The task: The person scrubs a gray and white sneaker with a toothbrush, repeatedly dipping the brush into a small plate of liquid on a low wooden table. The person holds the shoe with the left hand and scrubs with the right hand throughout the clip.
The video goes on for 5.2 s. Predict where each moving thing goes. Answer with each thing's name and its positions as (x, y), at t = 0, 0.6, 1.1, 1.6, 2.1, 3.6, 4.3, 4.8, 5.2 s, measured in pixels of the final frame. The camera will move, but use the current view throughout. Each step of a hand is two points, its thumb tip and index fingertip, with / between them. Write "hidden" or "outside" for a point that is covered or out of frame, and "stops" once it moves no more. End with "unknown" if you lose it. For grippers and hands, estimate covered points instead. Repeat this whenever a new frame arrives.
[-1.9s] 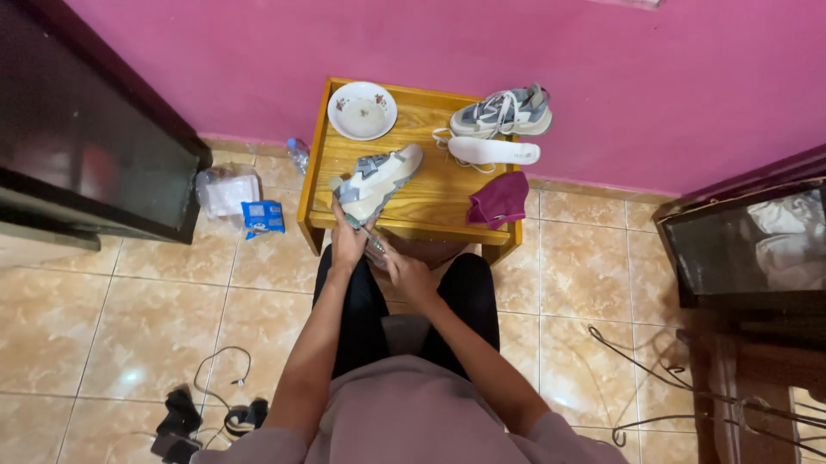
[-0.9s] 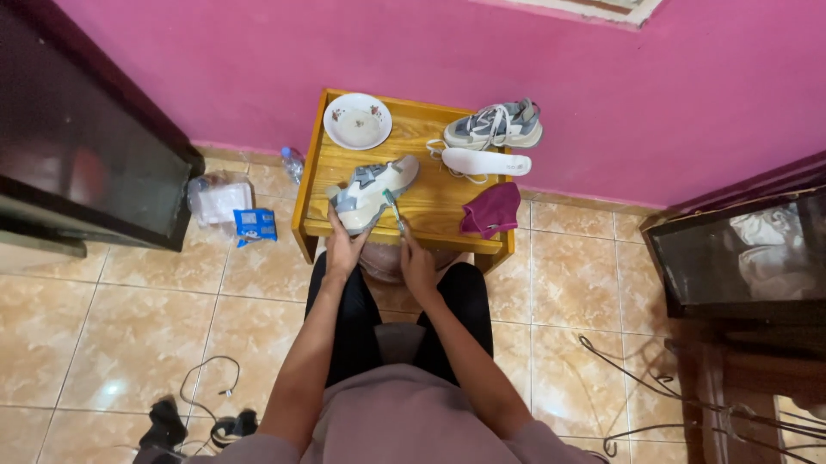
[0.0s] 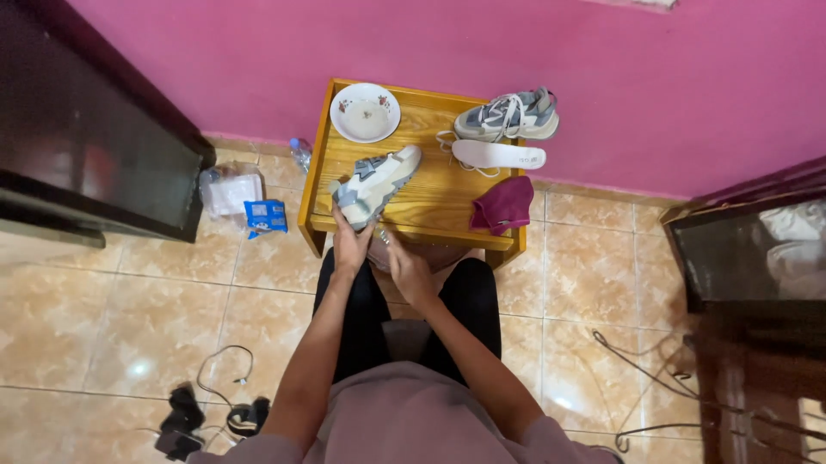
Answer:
gray and white sneaker without laces: (376, 184) (368, 178) (406, 189) (421, 197) (405, 194) (376, 186) stops
toothbrush: (383, 235) (457, 230) (468, 236) (483, 246) (475, 238) (373, 121) (373, 121) (380, 111) (416, 161)
left hand: (378, 218)/(335, 196) (362, 211)/(324, 175) (418, 214)/(413, 175) (411, 214)/(410, 180) (361, 215)/(361, 194) (348, 221)/(342, 190) (349, 220)/(341, 186) (347, 216)/(341, 186) (353, 221)/(349, 190)
right hand: (390, 251)/(387, 229) (461, 257)/(460, 248) (469, 260)/(464, 267) (481, 267)/(476, 273) (474, 261)/(469, 265) (386, 128)/(382, 124) (389, 131)/(380, 124) (392, 124)/(388, 118) (426, 188)/(425, 177)

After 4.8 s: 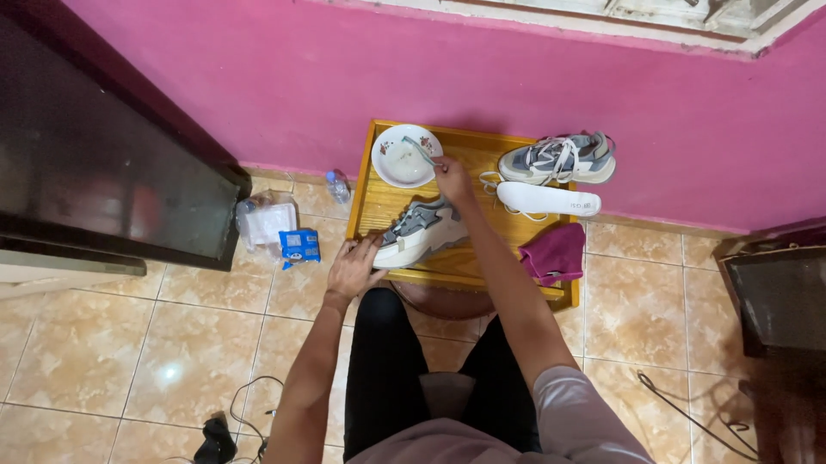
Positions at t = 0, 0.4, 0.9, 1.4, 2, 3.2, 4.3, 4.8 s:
toothbrush: (422, 152) (465, 217) (455, 266) (440, 271) (424, 281) (458, 254) (420, 288) (400, 291)
left hand: (388, 265)/(383, 236) (394, 272)/(391, 242) (409, 274)/(396, 245) (409, 274)/(396, 246) (406, 269)/(384, 246) (403, 272)/(388, 255) (399, 272)/(384, 254) (399, 273)/(379, 247)
right hand: (434, 166)/(430, 159) (475, 247)/(473, 232) (476, 286)/(474, 265) (445, 302)/(443, 282) (431, 312)/(429, 291) (462, 283)/(462, 263) (447, 308)/(449, 283) (416, 318)/(413, 292)

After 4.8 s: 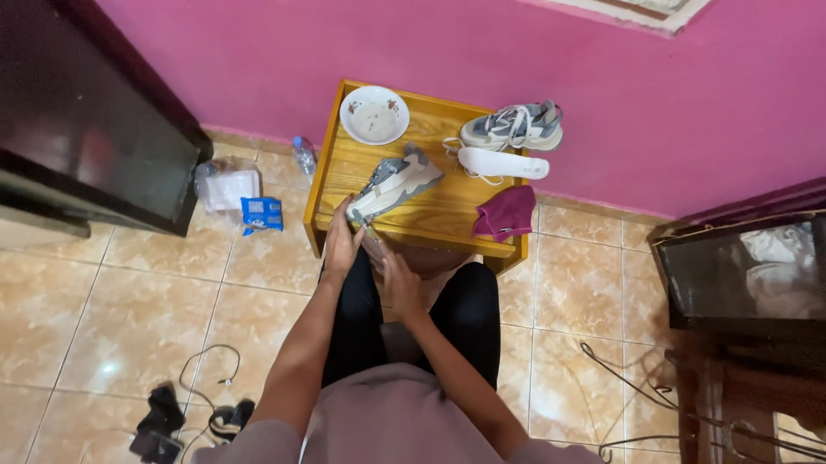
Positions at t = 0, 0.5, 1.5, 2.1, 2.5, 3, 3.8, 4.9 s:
toothbrush: (369, 235) (411, 215) (422, 197) (439, 197) (394, 221) (376, 233) (438, 196) (436, 206)
right hand: (384, 261)/(381, 235) (418, 238)/(416, 222) (427, 232)/(425, 212) (440, 223)/(443, 205) (402, 258)/(398, 251) (390, 264)/(385, 235) (438, 217)/(439, 196) (438, 225)/(435, 212)

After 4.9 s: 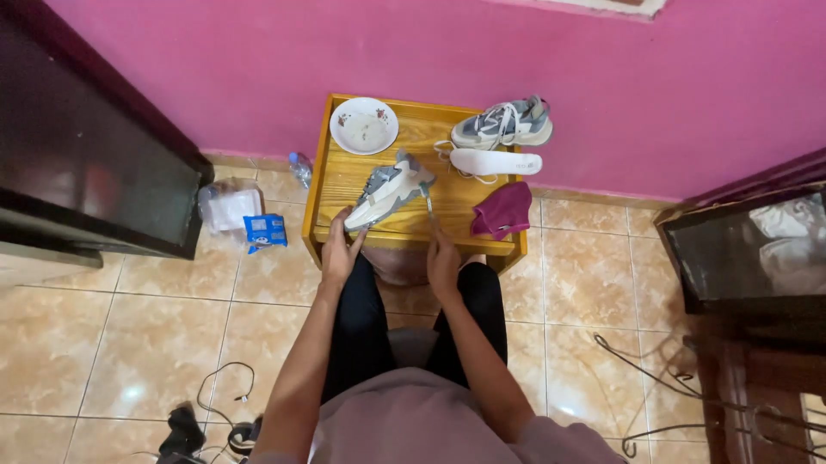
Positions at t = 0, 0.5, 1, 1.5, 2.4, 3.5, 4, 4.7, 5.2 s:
gray and white sneaker without laces: (390, 192) (388, 191) (390, 193) (392, 191) (391, 192) (393, 194) (391, 196) (375, 220) (381, 215)
toothbrush: (430, 208) (396, 231) (412, 228) (432, 197) (438, 202) (394, 240) (400, 238) (402, 261) (372, 263)
left hand: (367, 228)/(351, 209) (366, 226)/(350, 208) (367, 228)/(351, 209) (367, 229)/(353, 211) (367, 228)/(353, 211) (371, 229)/(353, 208) (369, 233)/(351, 209) (355, 258)/(338, 243) (381, 255)/(344, 242)
right hand: (433, 226)/(430, 214) (400, 258)/(399, 247) (416, 250)/(415, 238) (432, 216)/(434, 202) (442, 227)/(441, 211) (405, 261)/(399, 246) (402, 259)/(399, 246) (409, 279)/(405, 256) (391, 292)/(385, 284)

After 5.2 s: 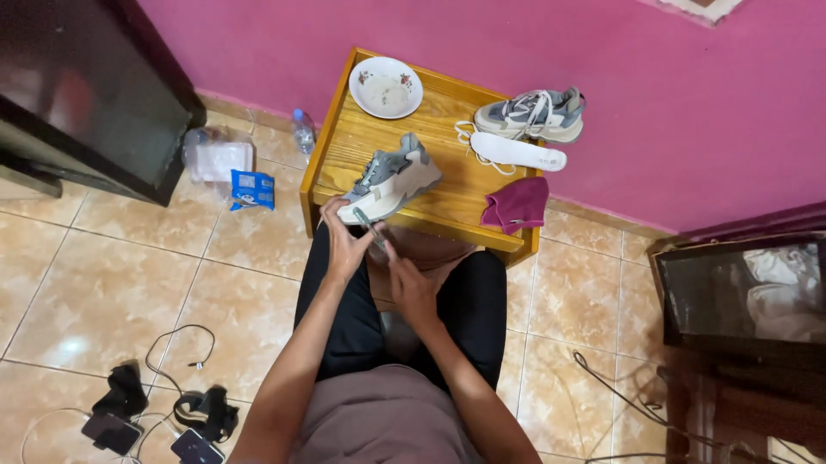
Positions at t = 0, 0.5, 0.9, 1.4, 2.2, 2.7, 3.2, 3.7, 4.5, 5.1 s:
toothbrush: (373, 231) (435, 215) (441, 194) (446, 189) (421, 219) (409, 244) (442, 205) (439, 194) (419, 229) (371, 234)
right hand: (390, 266)/(384, 256) (436, 244)/(442, 224) (443, 221)/(439, 208) (452, 219)/(456, 195) (425, 252)/(428, 228) (409, 266)/(410, 242) (446, 229)/(449, 207) (444, 221)/(448, 199) (418, 245)/(417, 226) (389, 271)/(383, 253)

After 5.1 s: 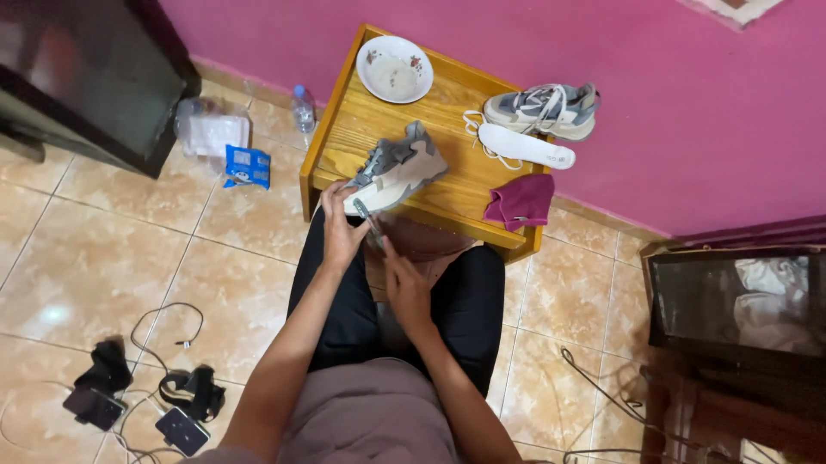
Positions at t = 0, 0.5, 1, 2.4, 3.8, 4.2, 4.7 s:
toothbrush: (372, 224) (414, 197) (436, 196) (443, 183) (387, 223) (448, 181) (448, 174)
right hand: (387, 263)/(383, 244) (422, 234)/(421, 210) (443, 234)/(446, 209) (444, 220)/(454, 195) (397, 262)/(399, 234) (445, 211)/(455, 189) (448, 204)/(456, 184)

